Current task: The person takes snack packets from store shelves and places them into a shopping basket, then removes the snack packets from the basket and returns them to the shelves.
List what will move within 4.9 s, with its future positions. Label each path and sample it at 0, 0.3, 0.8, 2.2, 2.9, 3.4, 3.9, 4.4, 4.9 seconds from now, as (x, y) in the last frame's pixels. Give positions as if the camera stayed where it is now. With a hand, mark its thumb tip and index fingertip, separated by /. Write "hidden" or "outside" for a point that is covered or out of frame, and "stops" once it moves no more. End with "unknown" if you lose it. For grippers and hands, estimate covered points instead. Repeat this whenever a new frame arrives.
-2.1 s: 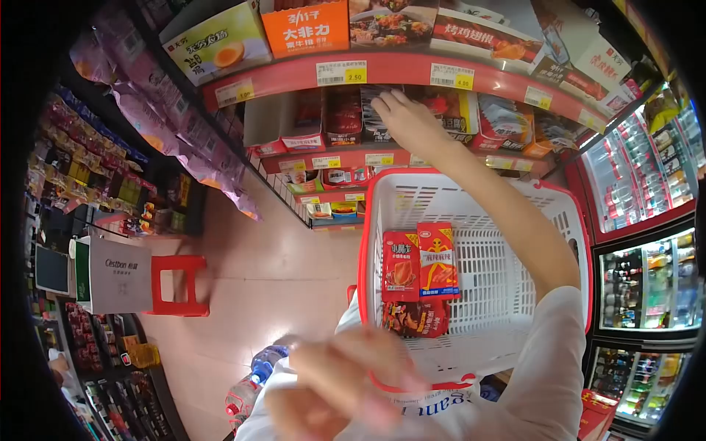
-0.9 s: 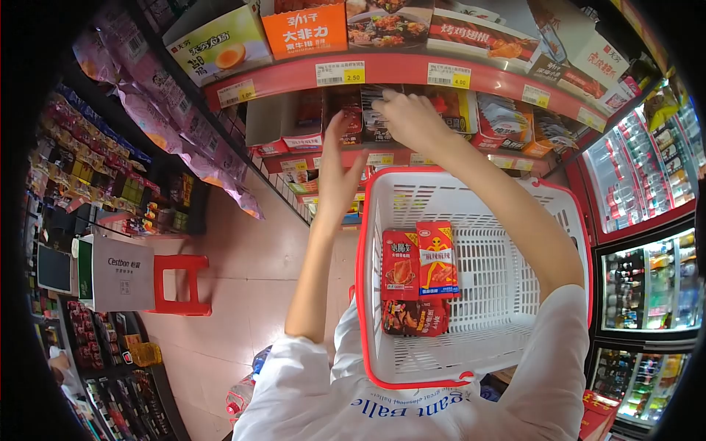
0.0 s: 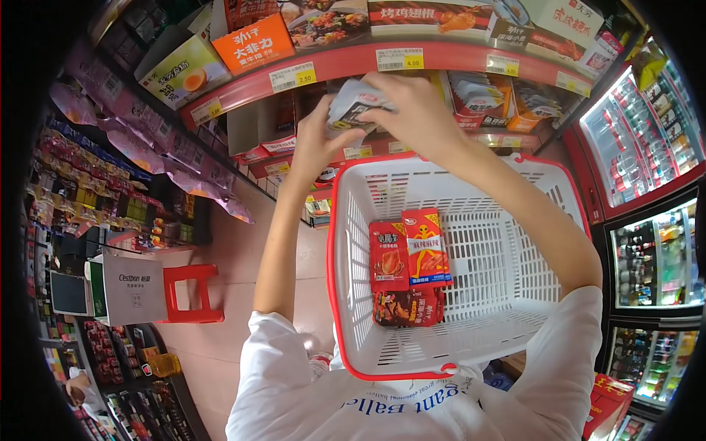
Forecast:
white and black seaweed snack packets: (357, 106) (427, 112) (493, 244) (466, 250) (462, 248) (456, 244) stops
left hand: (365, 128)/(345, 102) (410, 140)/(393, 95) (491, 256)/(477, 243) (473, 263)/(471, 269) (482, 288)/(478, 294) (473, 291)/(482, 285) (435, 120)/(446, 108) (381, 110)/(386, 88) (384, 105)/(385, 85)
right hand: (367, 116)/(370, 91) (444, 118)/(444, 100) (504, 226)/(496, 221) (472, 246)/(469, 236) (462, 252)/(459, 242) (461, 257)/(467, 236) (474, 241)/(466, 224) (407, 100)/(400, 68) (403, 102)/(401, 79)

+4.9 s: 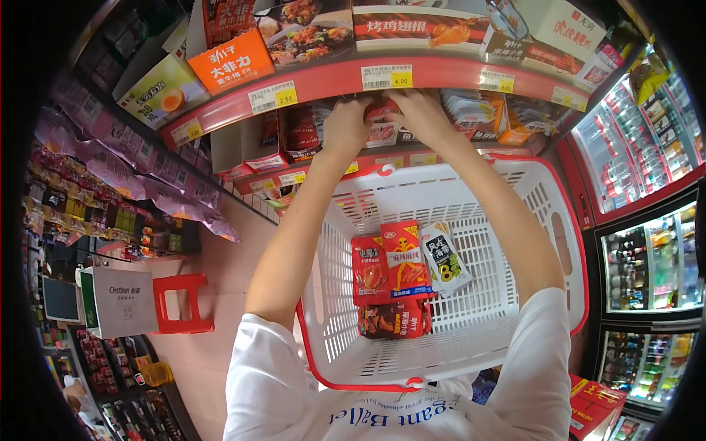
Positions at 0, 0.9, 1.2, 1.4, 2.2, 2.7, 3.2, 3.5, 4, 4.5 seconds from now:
red snack packets with white label: (381, 110) (386, 109) (386, 106) (387, 104) (398, 113) (448, 137) (511, 196) (484, 249) (485, 267) (476, 255)
left hand: (370, 122)/(371, 100) (385, 120)/(377, 85) (389, 115)/(376, 85) (386, 110)/(371, 86) (390, 114)/(390, 88) (438, 149)/(447, 114) (519, 215)/(510, 189) (497, 240)/(487, 239) (486, 262)/(475, 266) (465, 267)/(461, 258)
right hand: (390, 118)/(388, 94) (401, 111)/(405, 99) (404, 109)/(408, 96) (401, 111)/(406, 89) (415, 127)/(416, 110) (456, 153)/(469, 119) (517, 200)/(526, 170) (490, 231)/(481, 229) (489, 252)/(482, 254) (474, 249)/(474, 243)

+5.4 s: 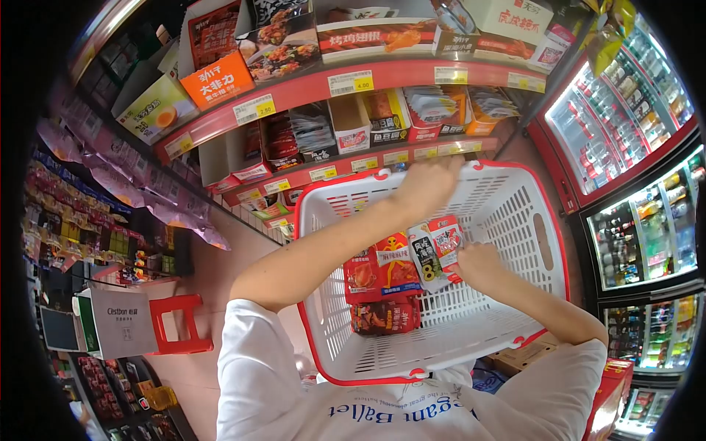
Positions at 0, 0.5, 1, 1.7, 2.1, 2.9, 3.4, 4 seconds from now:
yellow fish tofu packets: (383, 108) (383, 108) (383, 108) hidden hidden hidden hidden (399, 115)
left hand: (452, 182)/(462, 163) (445, 167)/(447, 156) (447, 181)/(448, 169) (454, 174)/(454, 167) (448, 178)/(449, 171) (448, 175)/(446, 165) (364, 122)/(349, 104) (399, 125)/(395, 104)
right hand: (455, 266)/(465, 258) (429, 157)/(438, 153) unknown

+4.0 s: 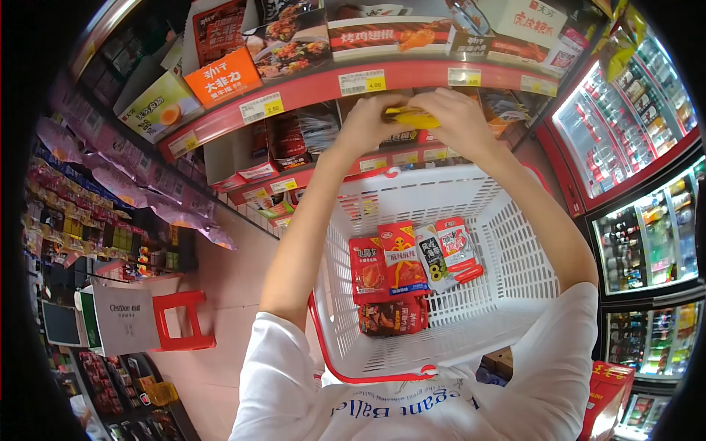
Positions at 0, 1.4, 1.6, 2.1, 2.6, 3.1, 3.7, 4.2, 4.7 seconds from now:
yellow fish tofu packets: (411, 117) (485, 274) (468, 295) (467, 299) (485, 282) stops
left hand: (411, 126)/(407, 104) (469, 266)/(469, 250) (458, 288)/(455, 274) (442, 290)/(447, 277) (462, 249)/(462, 239) (423, 131)/(423, 100) (436, 134)/(433, 112) stops
right hand: (429, 120)/(415, 102) (490, 257)/(477, 225) (478, 282)/(470, 267) (488, 287)/(489, 284) (479, 241)/(481, 234) (467, 127)/(469, 107) (467, 132)/(469, 109) (467, 125)/(468, 115) (472, 118)/(471, 113)

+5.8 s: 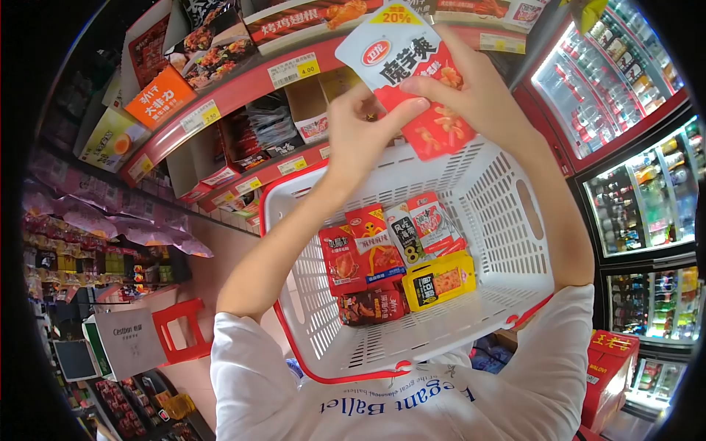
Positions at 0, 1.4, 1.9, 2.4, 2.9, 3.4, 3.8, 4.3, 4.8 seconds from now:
white and red konjac snack packets: (410, 79) (459, 220) (465, 224) (465, 218) stops
orange snack packets with clear window: (425, 73) (425, 73) (425, 73) (425, 73) (425, 73) (421, 77) (424, 75) (458, 114) (399, 253)
left hand: (421, 108)/(407, 97) (451, 218)/(450, 221) (479, 223)/(477, 227) outside outside outside (188, 271)/(278, 265) (440, 134)/(433, 87) (390, 258)/(387, 238)
right hand: (408, 87)/(411, 40) (458, 197)/(456, 183) (462, 227)/(467, 226) (443, 147)/(439, 148) (440, 80)/(428, 57) (430, 96)/(420, 76) (440, 81)/(430, 61) (468, 115)/(469, 93) (414, 248)/(407, 228)

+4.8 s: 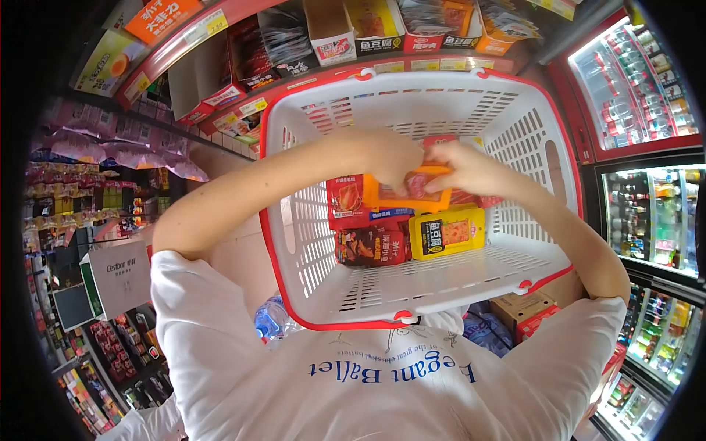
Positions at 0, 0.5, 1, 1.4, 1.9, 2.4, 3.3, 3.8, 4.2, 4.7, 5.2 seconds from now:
white shopping basket with red rim: (417, 204) (417, 204) (417, 204) (417, 204) (429, 191) (428, 191) (421, 190) stops
orange snack packets with clear window: (408, 189) (363, 193) (341, 197) (343, 185) stops
white and orange konjac snack packets: (507, 24) (507, 24) (507, 24) (507, 24) (507, 24) (507, 24) (509, 20) (510, 18) (508, 20) (506, 20) (522, 28)
left hand: (397, 192)/(398, 171) (343, 194)/(335, 182) (346, 208)/(347, 200) (386, 143)/(394, 136) (351, 99)/(358, 66) (355, 100)/(358, 67) stops
right hand: (427, 186)/(421, 163) (363, 179)/(357, 169) (347, 173)/(334, 158) (479, 53)/(476, 41) (524, 48)/(532, 22) (527, 45)/(529, 27) (513, 38)/(517, 23) (519, 37)/(524, 27) (516, 39)/(516, 25) (518, 34)/(519, 25) (533, 31)/(535, 19)

